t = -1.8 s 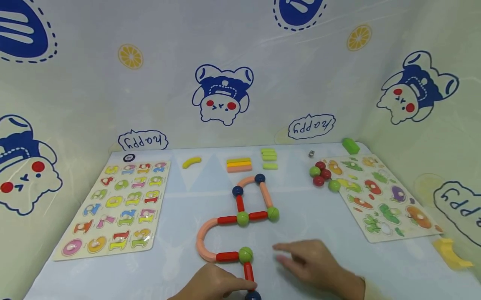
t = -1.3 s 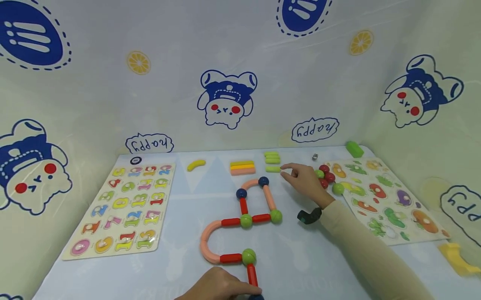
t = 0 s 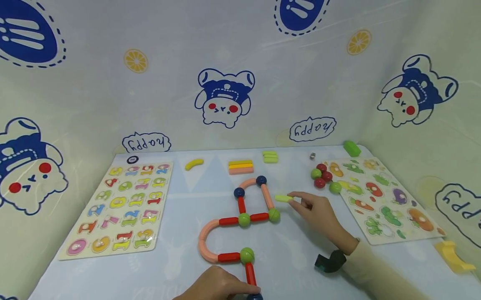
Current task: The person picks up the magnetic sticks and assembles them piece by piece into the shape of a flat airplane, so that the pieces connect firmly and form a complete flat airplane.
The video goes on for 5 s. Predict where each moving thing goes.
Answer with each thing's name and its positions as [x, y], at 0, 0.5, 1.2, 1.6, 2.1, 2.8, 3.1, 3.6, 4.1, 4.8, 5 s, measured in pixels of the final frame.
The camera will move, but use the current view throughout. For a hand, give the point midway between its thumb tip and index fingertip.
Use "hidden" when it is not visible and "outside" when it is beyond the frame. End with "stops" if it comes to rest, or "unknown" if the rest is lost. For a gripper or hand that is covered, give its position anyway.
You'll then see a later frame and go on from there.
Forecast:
short light green magnetic stick: [283, 198] [276, 237] [278, 233] [280, 179] [270, 169] stops
curved yellow magnetic stick: [194, 163] [194, 163] [194, 163] [194, 163] [194, 163] [194, 163] [189, 163] [223, 187] [279, 244] [278, 289] [280, 298]
right hand: [288, 200] [282, 238] [284, 232] [283, 181] [271, 167] [198, 160] [196, 163] [230, 190] [286, 248] [281, 287] [280, 299]

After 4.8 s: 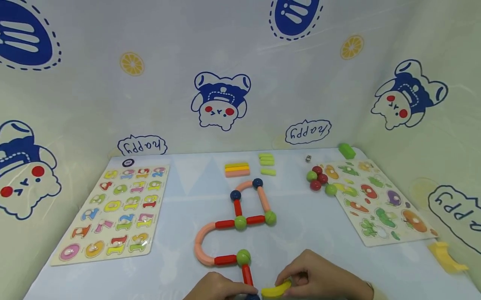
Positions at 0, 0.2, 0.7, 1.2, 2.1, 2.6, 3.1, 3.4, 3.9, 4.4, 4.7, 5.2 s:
curved yellow magnetic stick: [277, 291] [279, 299] stops
green magnetic ball: [331, 190] [331, 190] [331, 190] [331, 190] [332, 194] [296, 258] [290, 280] [293, 278] [288, 279] [287, 284] stops
left hand: outside outside outside outside outside outside outside outside outside [247, 266] [241, 259] [269, 273]
right hand: [280, 288] outside outside [314, 207] [330, 196] [298, 256] [291, 281] [293, 280] [293, 277] [289, 282] [286, 283] [286, 222]

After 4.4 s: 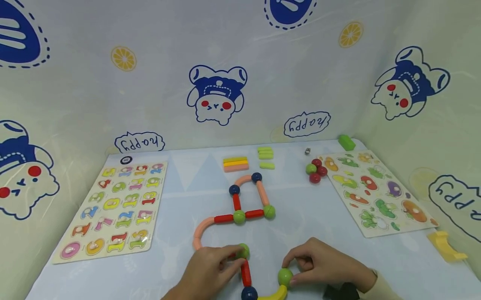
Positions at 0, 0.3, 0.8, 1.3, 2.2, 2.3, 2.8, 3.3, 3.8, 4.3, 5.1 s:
green magnetic ball: [286, 277] [283, 277] [283, 278] [284, 279] [283, 280] [284, 280] [286, 281] [286, 281] [288, 284] [286, 281] [287, 291]
long pink magnetic stick: [236, 168] [236, 168] [236, 168] [236, 168] [233, 168] [236, 168] [258, 189] [276, 244] [276, 249] [278, 250] [280, 258]
left hand: [246, 260] [240, 254] [268, 267] [286, 283] [285, 283] [285, 283] [286, 283] [287, 285] [286, 288] [277, 277] [245, 255]
right hand: [288, 276] [285, 276] [285, 217] [258, 168] [241, 170] [243, 170] [264, 202] [281, 258] [279, 260] [272, 235] [274, 244]

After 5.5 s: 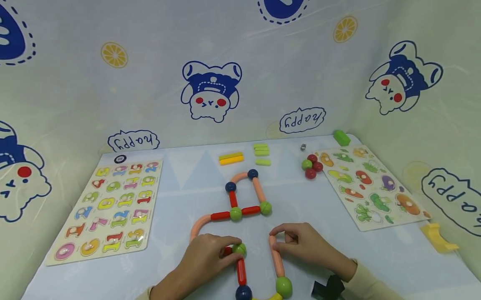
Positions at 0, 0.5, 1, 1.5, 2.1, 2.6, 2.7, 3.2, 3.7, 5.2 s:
red magnetic ball: [310, 173] [310, 173] [311, 172] [313, 179] [277, 211] [270, 230] [270, 231] [270, 233] [271, 237] [272, 238]
left hand: [242, 252] [260, 265] [287, 297] [290, 299] [289, 297] [286, 292] [278, 278] [239, 252] stops
right hand: [271, 241] [311, 176] [311, 173] [311, 177] [276, 209] [267, 230] [267, 230] [269, 233] [270, 237] [271, 168]

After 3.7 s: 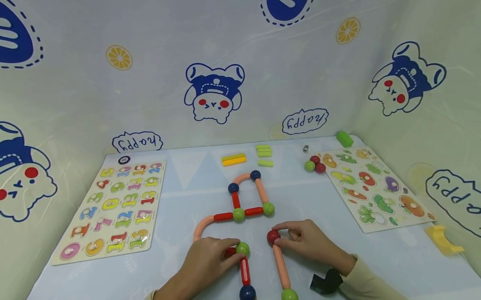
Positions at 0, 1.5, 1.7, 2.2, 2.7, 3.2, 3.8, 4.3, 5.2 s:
short light green magnetic stick: [266, 163] [271, 165] [269, 173] [260, 240] [261, 243] stops
right hand: [273, 238] [274, 169] [274, 178] [266, 241] [264, 244] [266, 246] [274, 243] [275, 244] [252, 178]

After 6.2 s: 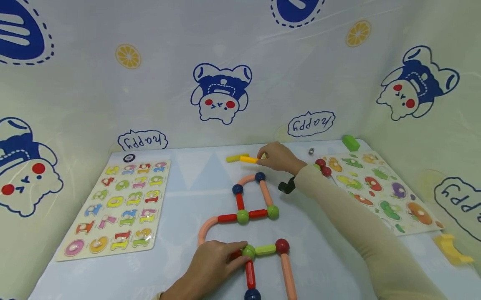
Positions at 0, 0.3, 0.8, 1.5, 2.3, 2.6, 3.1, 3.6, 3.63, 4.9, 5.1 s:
long orange-yellow magnetic stick: [250, 160] [271, 175] [299, 211] [293, 212] stops
long yellow magnetic stick: [235, 158] [235, 158] [235, 158] [235, 158] [235, 158] [238, 158] [246, 159] [286, 192] [289, 196] [305, 235] [305, 234]
right hand: [257, 163] [277, 180] [304, 216] [297, 210] [242, 155] [243, 159] [252, 161] [290, 193] [294, 197] [313, 233] [315, 228]

